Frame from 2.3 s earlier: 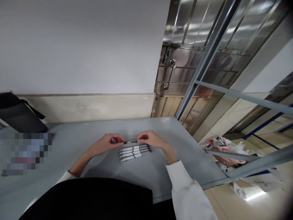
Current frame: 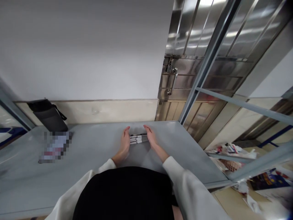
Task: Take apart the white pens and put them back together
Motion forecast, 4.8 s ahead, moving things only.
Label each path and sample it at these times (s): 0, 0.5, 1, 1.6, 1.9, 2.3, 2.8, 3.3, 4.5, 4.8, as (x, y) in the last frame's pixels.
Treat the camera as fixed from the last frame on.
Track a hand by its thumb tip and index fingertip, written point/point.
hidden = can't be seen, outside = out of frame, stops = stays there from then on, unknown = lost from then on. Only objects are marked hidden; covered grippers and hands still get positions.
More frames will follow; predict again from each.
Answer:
right hand: (146, 128)/(143, 125) (144, 127)/(141, 125) (147, 128)/(143, 126) (151, 128)/(156, 134) (151, 129)/(155, 134) (151, 129)/(155, 135) (151, 129)/(155, 135) (148, 132)/(149, 136) (145, 142)/(144, 142) (144, 139)/(143, 139)

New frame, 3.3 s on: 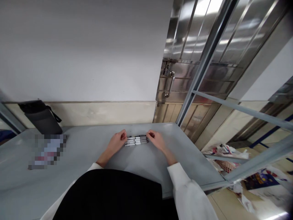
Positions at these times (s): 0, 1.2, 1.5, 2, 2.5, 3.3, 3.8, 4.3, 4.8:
white pen: (137, 144) (138, 144) (137, 142) (137, 138) stops
left hand: (126, 138)/(124, 139) (135, 146)/(137, 145) (135, 144)/(136, 143) (134, 138)/(136, 139) (133, 135)/(134, 141) (133, 138)/(137, 138) stops
right hand: (147, 134)/(148, 138) (143, 144)/(142, 144) (142, 141)/(142, 141) (143, 136)/(141, 139) (143, 133)/(141, 137) (141, 138)/(140, 136) stops

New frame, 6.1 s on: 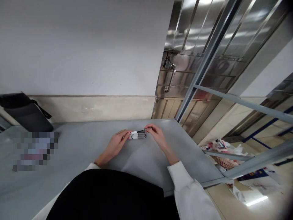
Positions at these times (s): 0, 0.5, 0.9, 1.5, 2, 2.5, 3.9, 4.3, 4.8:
black pen refill: (141, 131) (141, 131) (141, 130) (142, 129) (143, 130) (142, 130) (147, 123) stops
right hand: (147, 128)/(145, 129) (145, 129)/(144, 129) (147, 127)/(146, 127) (151, 125)/(150, 125) (153, 124)/(151, 125) (156, 124)/(154, 125) (151, 125)/(149, 125) (152, 123)/(150, 126) (155, 121)/(157, 131)

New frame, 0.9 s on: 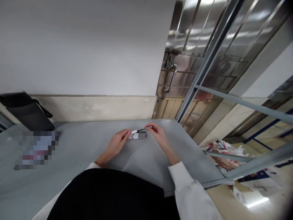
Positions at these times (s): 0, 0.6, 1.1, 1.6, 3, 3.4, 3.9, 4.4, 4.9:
black pen refill: (141, 130) (143, 129) (143, 130) (143, 130) (147, 123) (148, 123) (150, 124) (150, 121) (147, 124)
right hand: (147, 127)/(146, 127) (152, 125)/(150, 125) (154, 125)/(152, 125) (157, 124)/(154, 125) (152, 125)/(150, 125) (152, 123)/(151, 126) (156, 121)/(157, 131) (156, 121)/(154, 129) (152, 123)/(151, 128)

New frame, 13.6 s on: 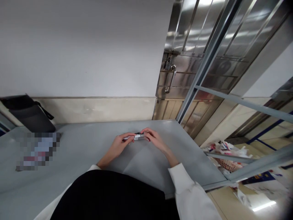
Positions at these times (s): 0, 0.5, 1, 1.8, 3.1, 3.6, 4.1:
white pen: (137, 136) (137, 136) (138, 137) (133, 141) (155, 128) stops
right hand: (144, 132)/(141, 134) (144, 132)/(141, 134) (144, 132)/(142, 134) (132, 129)/(131, 130) (163, 117)/(162, 122) stops

